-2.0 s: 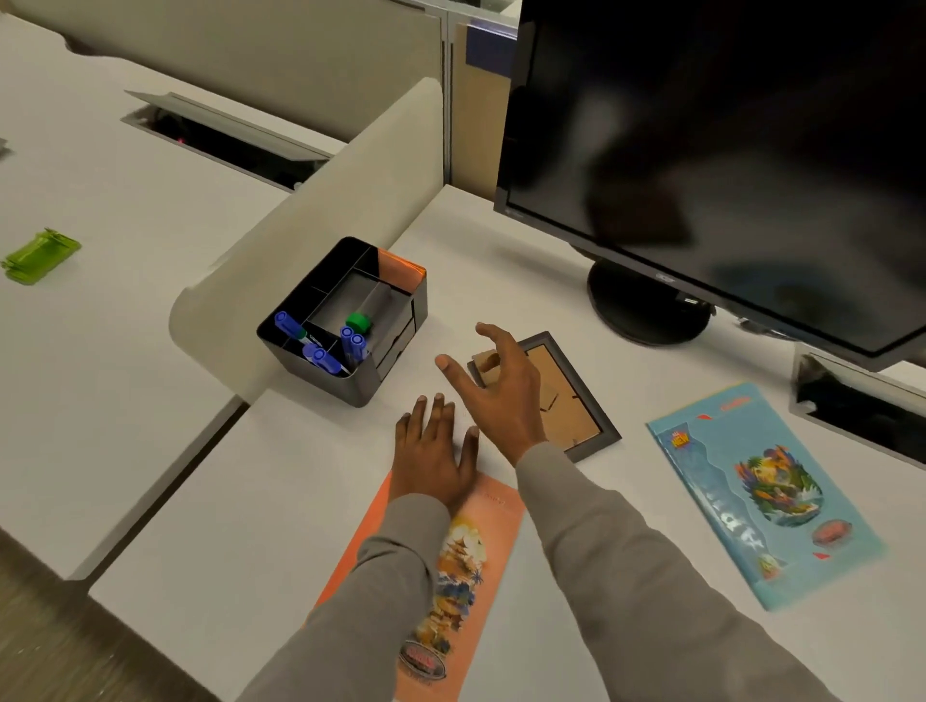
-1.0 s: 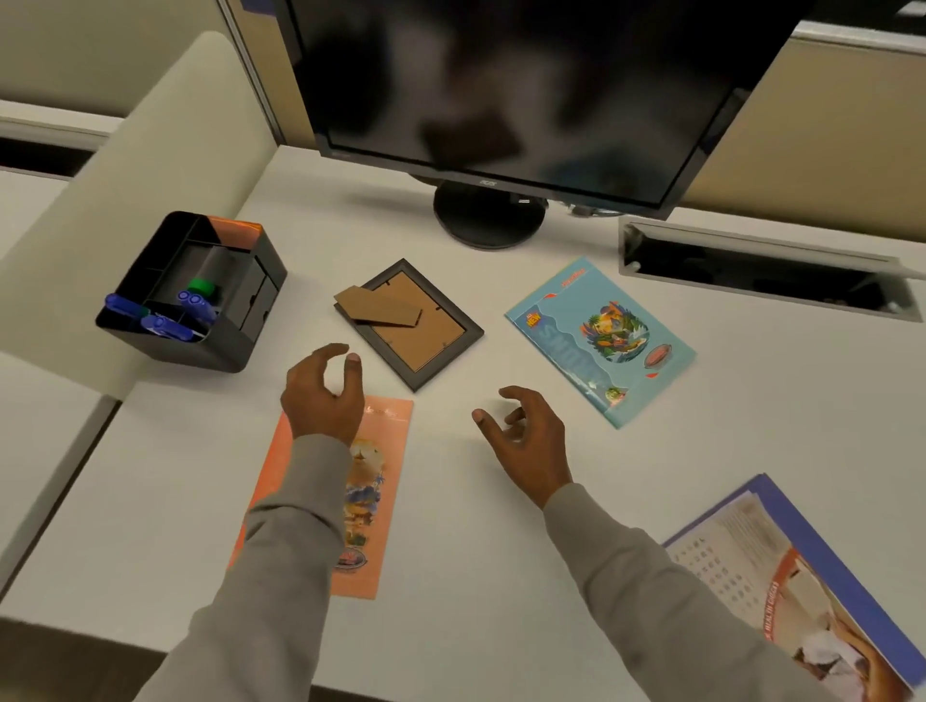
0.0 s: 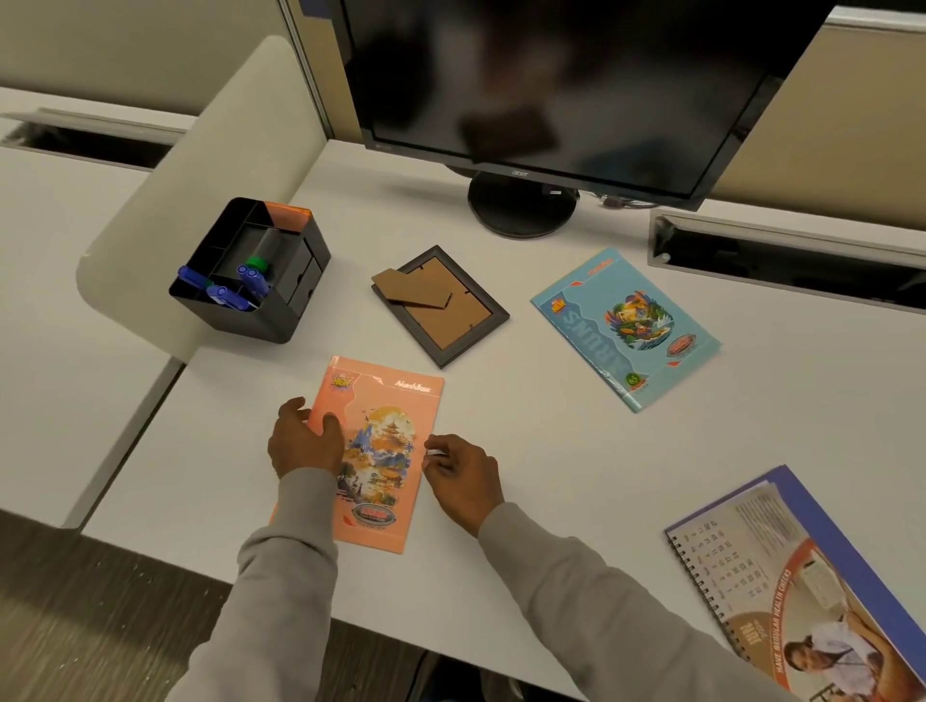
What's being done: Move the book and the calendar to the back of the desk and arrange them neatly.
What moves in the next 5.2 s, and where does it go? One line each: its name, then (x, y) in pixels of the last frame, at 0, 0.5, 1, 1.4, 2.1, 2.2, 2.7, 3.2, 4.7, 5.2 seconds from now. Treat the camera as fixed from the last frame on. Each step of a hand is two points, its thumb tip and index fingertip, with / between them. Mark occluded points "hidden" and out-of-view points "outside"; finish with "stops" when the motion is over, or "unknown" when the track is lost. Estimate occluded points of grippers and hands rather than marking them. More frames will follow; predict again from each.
orange book: (365, 452) (393, 445) (524, 400) (620, 389) (628, 314) (626, 317) (621, 331) (637, 343) (691, 337) (685, 340)
left hand: (330, 416)/(305, 405) (345, 384)/(349, 376) (462, 356)/(466, 345) (555, 357)/(555, 345) (600, 330)/(602, 323) (605, 327)/(598, 325) (605, 325)/(570, 340) (588, 334)/(604, 323) (604, 327)/(606, 306) (607, 336)/(610, 319)
right hand: (428, 460)/(424, 446) (457, 453)/(457, 440) (591, 399)/(580, 397) (675, 384)/(674, 369) (666, 294)/(661, 276) (661, 301)/(655, 286) (651, 315)/(658, 298) (678, 322)/(679, 312) (745, 366)/(750, 344) (730, 373)/(732, 356)

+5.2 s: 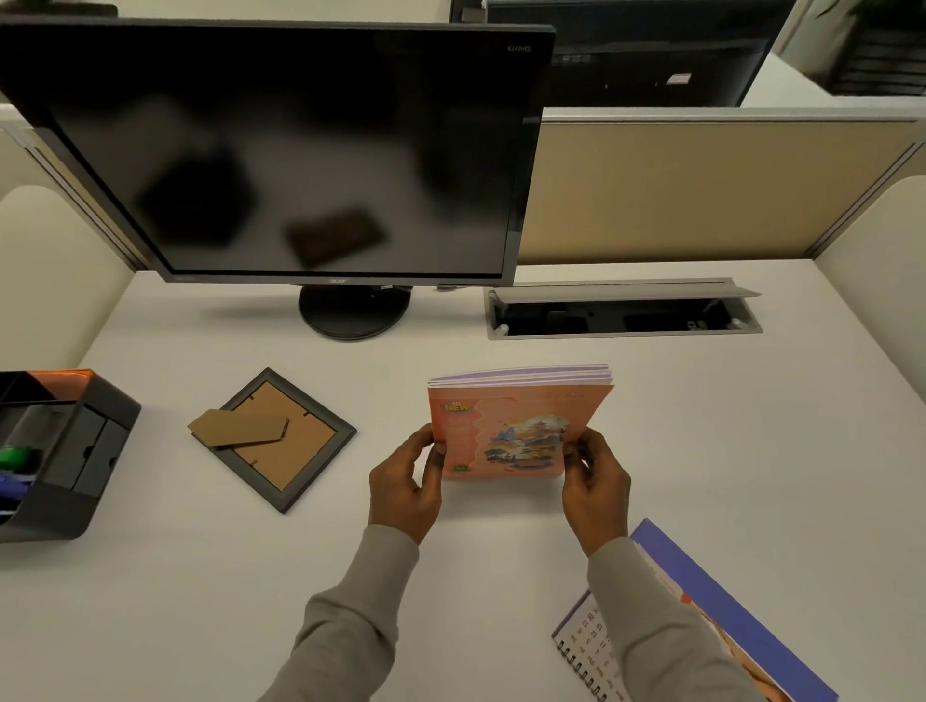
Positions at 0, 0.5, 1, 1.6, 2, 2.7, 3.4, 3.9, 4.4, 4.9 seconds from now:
orange book: (514, 428) (529, 392) (551, 396) (577, 387) stops
spiral desk calendar: (692, 630) (692, 630) (692, 630) (692, 630) (692, 630) (692, 630) (692, 630) (692, 630) (692, 630) outside
left hand: (438, 444)/(440, 423) (476, 416)/(480, 406) (535, 435)/(537, 433) (523, 440)/(509, 431) (528, 430)/(513, 430) (529, 428)/(518, 427) (529, 438)/(494, 422) (565, 472)/(526, 451) (618, 571)/(583, 536) (597, 601)/(575, 578)
right hand: (566, 448)/(562, 431) (609, 389)/(604, 380) (593, 420)/(596, 399) (621, 396)/(624, 394) (618, 381)/(631, 387) (653, 434)/(645, 422) (636, 437)/(664, 409) (637, 465)/(653, 442) (689, 587)/(701, 571) outside

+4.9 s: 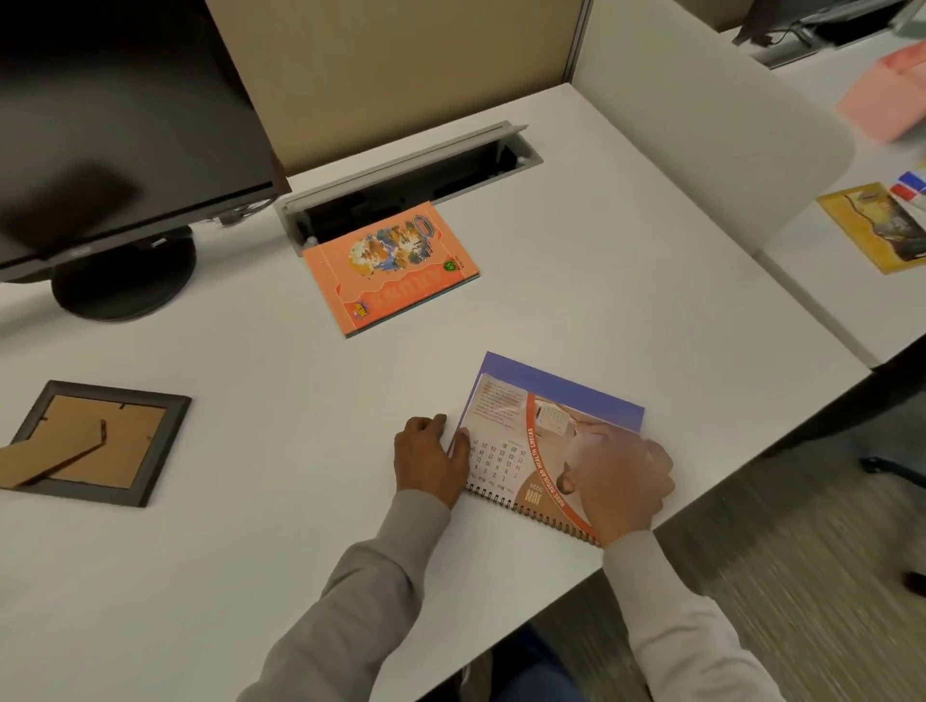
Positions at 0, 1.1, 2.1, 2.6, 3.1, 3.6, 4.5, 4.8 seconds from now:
spiral desk calendar: (547, 452) (498, 386) (458, 361) (452, 345) (445, 325) (451, 341) (451, 347) (452, 350)
left hand: (463, 430)/(446, 424) (385, 381)/(393, 380) (342, 342)/(332, 350) (331, 324)/(331, 330) (321, 319)/(353, 322) (340, 368)/(352, 361) (331, 372)/(346, 359) (345, 369)/(354, 362)
right hand: (583, 451)/(613, 438) (571, 366)/(577, 347) (514, 249)/(509, 274) (536, 231)/(493, 271) (536, 251)/(492, 265) (536, 300)/(523, 307) (522, 349)/(510, 327) (524, 347)/(510, 329)

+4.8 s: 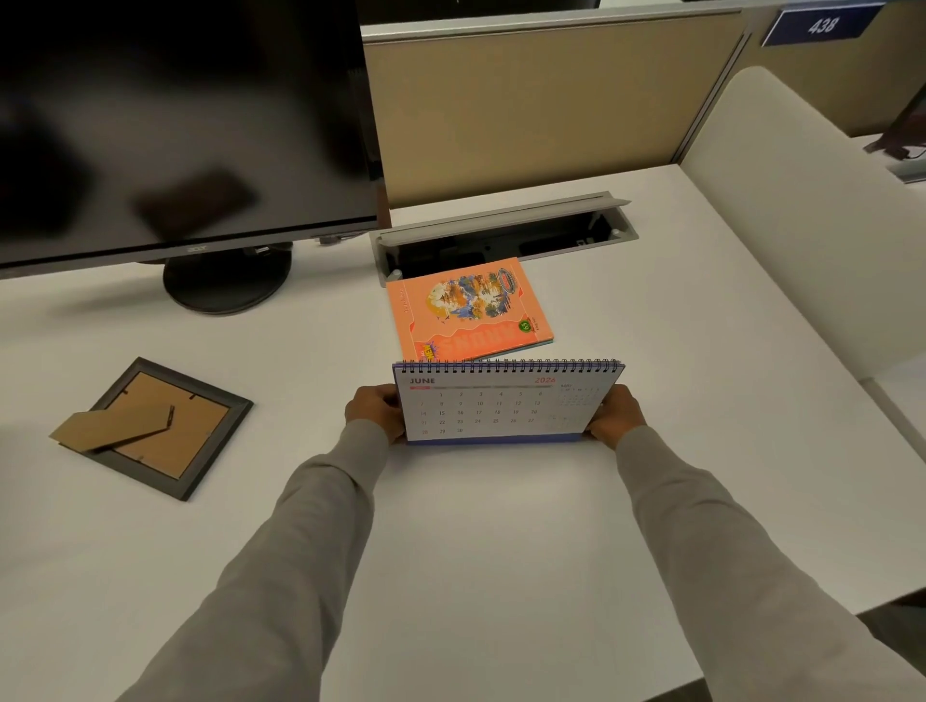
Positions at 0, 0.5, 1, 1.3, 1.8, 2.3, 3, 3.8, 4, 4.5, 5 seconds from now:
spiral desk calendar: (503, 402) (506, 427) (509, 438) (505, 422) (503, 416) (504, 416) (502, 420) (709, 332) (749, 315) (802, 311) (806, 314)
left hand: (401, 410)/(413, 405) (399, 421)/(402, 422) (418, 430)/(423, 418) (401, 425)/(409, 414) (379, 419)/(412, 406) (377, 419)/(414, 415) (390, 425)/(413, 412) (604, 310)/(610, 310) (657, 287)/(658, 289) (742, 281)/(722, 282) (713, 340)/(698, 316)
right hand: (587, 427)/(576, 405) (578, 418)/(577, 406) (564, 432)/(556, 416) (581, 411)/(583, 409) (592, 409)/(575, 419) (591, 428)/(581, 414) (605, 407)/(569, 414) (799, 353)/(753, 359) (843, 343)/(786, 351) (888, 345)/(842, 345) (841, 390)/(840, 379)

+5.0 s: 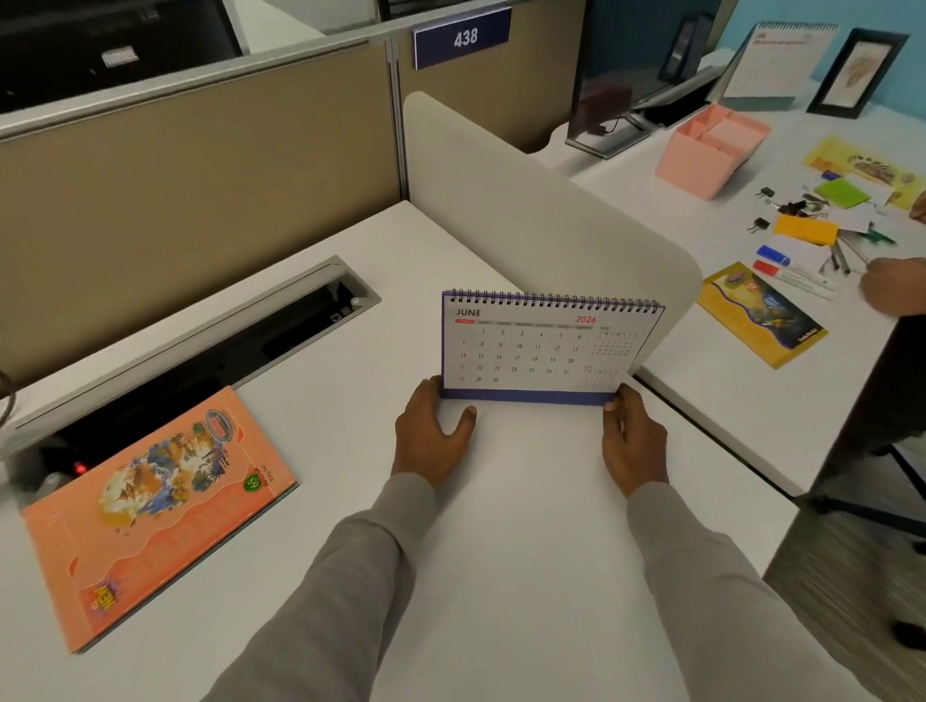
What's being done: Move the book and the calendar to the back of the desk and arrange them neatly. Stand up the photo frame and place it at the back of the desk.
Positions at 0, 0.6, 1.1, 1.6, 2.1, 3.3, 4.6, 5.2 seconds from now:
spiral desk calendar: (544, 347) (533, 326) stops
left hand: (473, 407)/(453, 381) (499, 426)/(438, 368) (493, 422)/(446, 370) (470, 433)/(420, 387) (305, 530)/(274, 480) outside outside outside
right hand: (614, 404)/(611, 387) (606, 410)/(623, 384) (606, 411)/(627, 386) (576, 435)/(613, 408) (357, 487)/(360, 470) outside outside outside

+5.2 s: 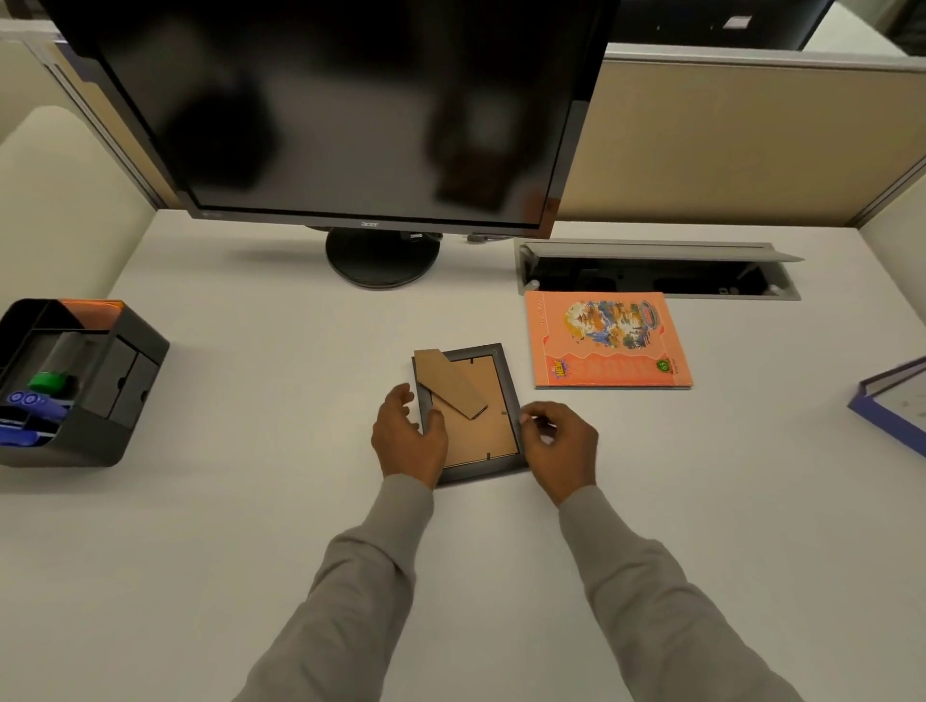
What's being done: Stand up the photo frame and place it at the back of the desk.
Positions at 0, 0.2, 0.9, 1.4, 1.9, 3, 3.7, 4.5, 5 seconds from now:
dark photo frame: (470, 412) (470, 414) (466, 413) (466, 413) (468, 414) (488, 402) (492, 392) (486, 384) (484, 384)
left hand: (435, 411)/(410, 388) (433, 396)/(420, 383) (459, 409)/(447, 383) (443, 394)/(429, 377) (450, 413)/(432, 403) (430, 390)/(420, 378) (424, 369)/(448, 363) (422, 361)/(445, 365) (420, 371)/(452, 370)
right hand: (527, 422)/(524, 413) (488, 409)/(488, 391) (455, 409)/(474, 396) (462, 414)/(482, 388) (506, 404)/(515, 401) (543, 422)/(532, 389) (544, 394)/(543, 386) (535, 388)/(538, 369) (530, 416)/(535, 393)

